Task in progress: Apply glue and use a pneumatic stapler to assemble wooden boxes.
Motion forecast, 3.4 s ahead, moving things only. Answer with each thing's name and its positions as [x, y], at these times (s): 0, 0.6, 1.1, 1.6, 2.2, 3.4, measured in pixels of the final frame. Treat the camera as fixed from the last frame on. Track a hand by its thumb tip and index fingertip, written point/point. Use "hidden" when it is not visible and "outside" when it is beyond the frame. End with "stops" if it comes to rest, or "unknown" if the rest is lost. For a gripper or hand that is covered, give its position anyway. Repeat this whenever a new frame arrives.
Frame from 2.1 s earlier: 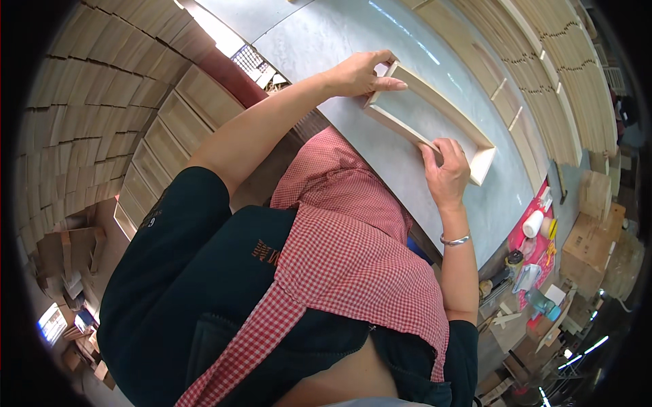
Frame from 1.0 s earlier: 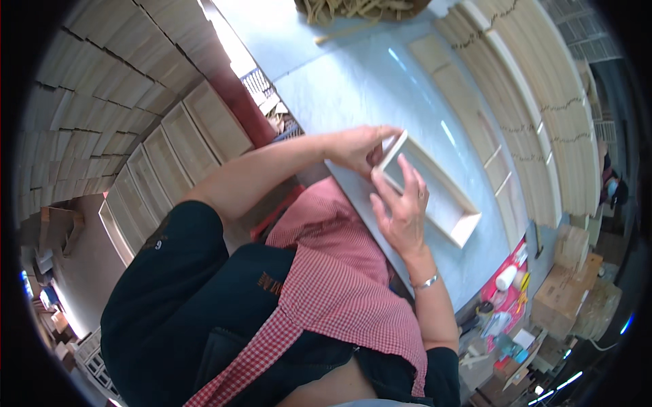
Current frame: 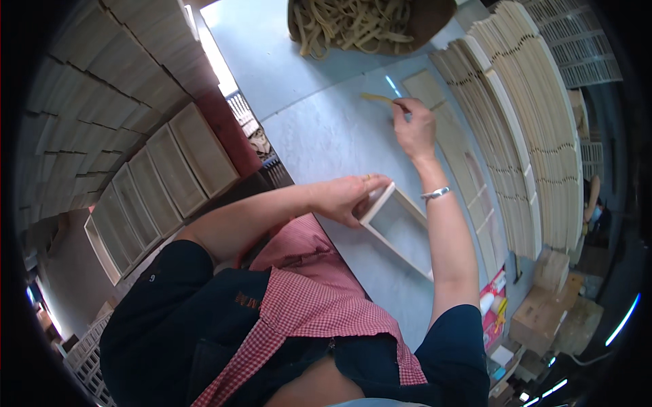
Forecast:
tan rubber band: [380, 99] [459, 150] [425, 182] [389, 208] [397, 263] [390, 256]
left hand: [356, 226]/[388, 186] [355, 220]/[389, 178] [351, 218]/[383, 174] [356, 212]/[386, 176] [348, 216]/[381, 175] [341, 222]/[369, 192]
right hand: [398, 111]/[396, 106] [459, 162]/[458, 160] [431, 178]/[432, 177] [387, 231]/[392, 226] [422, 293]/[426, 285] [436, 250]/[453, 239]

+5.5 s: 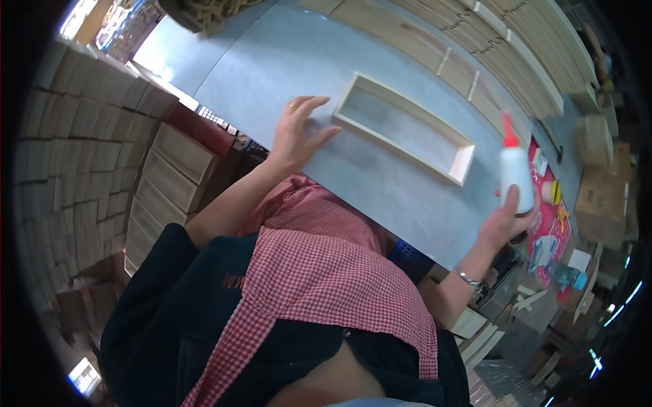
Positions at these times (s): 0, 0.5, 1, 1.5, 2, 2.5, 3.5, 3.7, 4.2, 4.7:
rectangular wooden box frame: [404, 127] [406, 124] [406, 122] [404, 127] [394, 117] [401, 126] [408, 131] stops
white glue bottle with red nozzle: [515, 175] [403, 148] [402, 138] [408, 112] [431, 127] [468, 162] [492, 209] [485, 225] [411, 185] [394, 171]
left hand: [331, 125]/[325, 106] [340, 126]/[342, 112] [338, 128]/[343, 112] [339, 129]/[343, 113] [339, 129]/[342, 113] [336, 127]/[339, 111] [334, 125]/[334, 110] [334, 124]/[336, 109] stops
right hand: [519, 187]/[534, 186] [395, 161]/[431, 136] [391, 152]/[424, 126] [398, 123]/[429, 101] [421, 137]/[453, 121] [458, 167]/[490, 160] [483, 213]/[509, 213] [476, 229]/[502, 228] [401, 197]/[442, 183] [385, 182]/[423, 164]

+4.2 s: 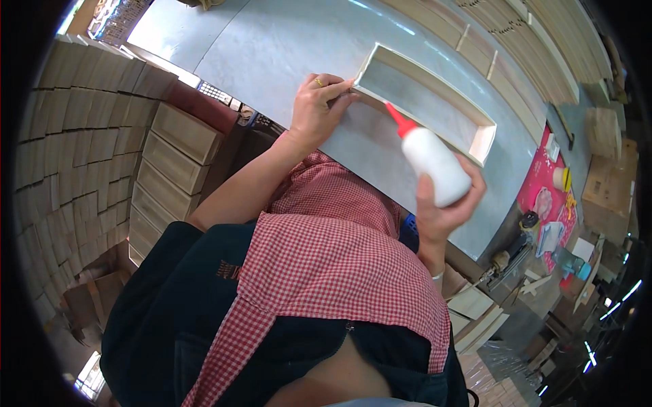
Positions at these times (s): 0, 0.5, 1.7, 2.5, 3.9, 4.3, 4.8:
rectangular wooden box frame: [426, 102] [427, 103] [410, 100] [384, 104] [376, 78] [416, 102] [416, 102]
white glue bottle with red nozzle: [433, 163] [415, 146] [490, 213] [548, 184] [544, 175] stops
thin wooden panel: hidden hidden hidden hidden [485, 338] [432, 141] [430, 78]
left hand: [350, 96]/[352, 83] [350, 97]/[352, 81] [342, 97]/[344, 82] [328, 99]/[328, 86] [324, 82]/[323, 66] [382, 102]/[380, 90] [341, 85]/[345, 79]
right hand: [421, 175]/[465, 161] [404, 158]/[446, 141] [478, 217]/[506, 218] [536, 180]/[544, 197] [476, 309]/[476, 328] [432, 213]/[472, 171] [473, 156]/[485, 106]

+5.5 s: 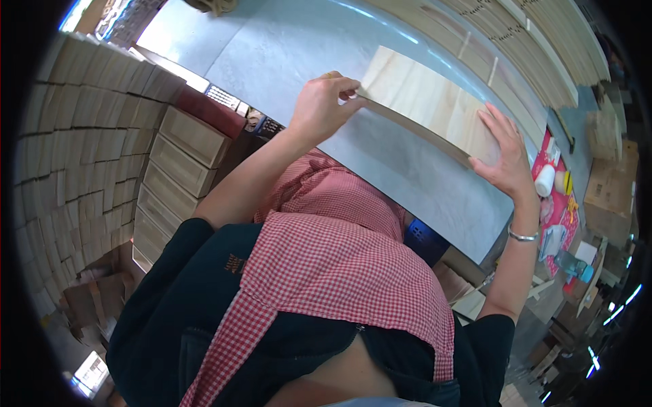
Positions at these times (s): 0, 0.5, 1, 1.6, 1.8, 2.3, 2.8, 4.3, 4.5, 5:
rectangular wooden box frame: [418, 126] [402, 128] [391, 128] [384, 121] [379, 118] [368, 104] [366, 102] [398, 127] [397, 129] [417, 140]
yellow pneumatic stapler: [523, 246] [523, 246] [523, 246] [523, 246] [523, 246] [523, 246] [523, 246] [524, 201] [523, 200] [526, 204]
left hand: [359, 101]/[356, 89] [354, 97]/[350, 87] [349, 96]/[347, 88] [346, 93]/[343, 84] [343, 93]/[340, 84] [334, 90]/[331, 83] [334, 90]/[331, 81] [454, 144]/[464, 120] [454, 145]/[465, 120] [368, 98]/[387, 71]
right hand: [477, 157]/[479, 112] [469, 158]/[473, 115] [472, 152]/[482, 119] [478, 174]/[480, 173] [477, 173]/[479, 174] [474, 170]/[477, 178] [474, 172]/[478, 173] [510, 216]/[513, 216] [508, 213]/[510, 215] [505, 220]/[508, 222]

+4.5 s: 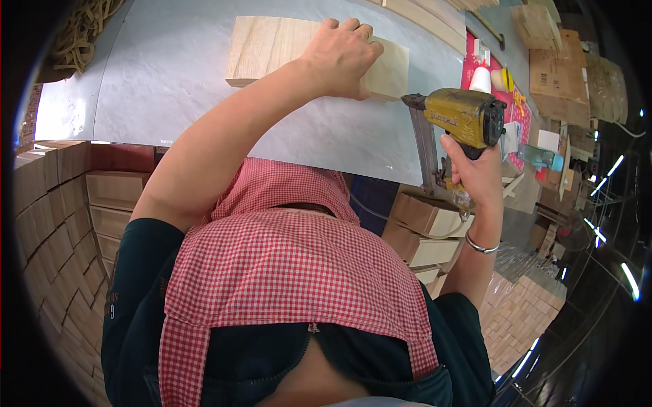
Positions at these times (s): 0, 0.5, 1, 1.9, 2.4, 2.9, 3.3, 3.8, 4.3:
rectangular wooden box frame: [306, 81] [326, 86] [345, 88] [324, 79] [324, 75] [252, 82] [234, 74] [270, 80] [268, 86]
thin wooden panel: [311, 55] [325, 56] [344, 65] [335, 62] [334, 58] [252, 68] [243, 49] [281, 56] [280, 61]
yellow pneumatic stapler: [461, 117] [466, 121] [441, 111] [416, 107] [375, 106] [370, 125] [417, 127] [384, 127] [385, 121]
left hand: [362, 82]/[365, 51] [247, 74]/[257, 37] [283, 91]/[292, 48] [276, 104]/[278, 61] [282, 101]/[284, 58] [237, 146]/[197, 93] [238, 95]/[233, 73] [192, 22]/[182, 21] [185, 18]/[179, 24]
right hand: [447, 137]/[451, 137] [446, 146]/[451, 146] [427, 137]/[433, 131] [392, 143]/[404, 130] [347, 147]/[361, 127] [343, 163]/[357, 141] [393, 158]/[409, 138] [364, 167]/[381, 148] [364, 159]/[383, 136]

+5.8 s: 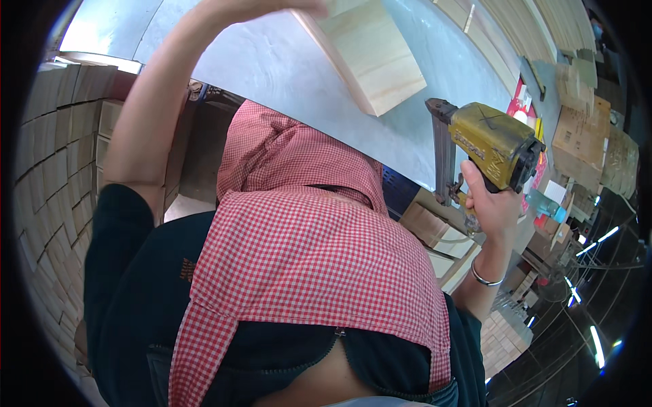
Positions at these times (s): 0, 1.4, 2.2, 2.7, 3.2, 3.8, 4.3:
rectangular wooden box frame: [348, 63] [395, 80] [404, 80] [411, 82] [398, 81] [372, 70] [374, 69]
thin wooden panel: [367, 49] [400, 62] [410, 63] [416, 64] [403, 62] [394, 56] [394, 55]
yellow pneumatic stapler: [489, 144] [497, 145] [477, 132] [482, 125] [490, 118] [420, 117] [417, 118]
left hand: [267, 15]/outside [359, 72]/[377, 21] [370, 70]/[382, 27] [366, 74]/[386, 27] [359, 83]/[367, 21] [336, 88]/[336, 17] [336, 90]/[332, 15]
right hand: [464, 165]/[478, 150] [473, 160]/[480, 160] [455, 147]/[460, 149] [459, 146]/[469, 140] [458, 146]/[472, 140] [388, 153]/[408, 130] [386, 152]/[408, 129]

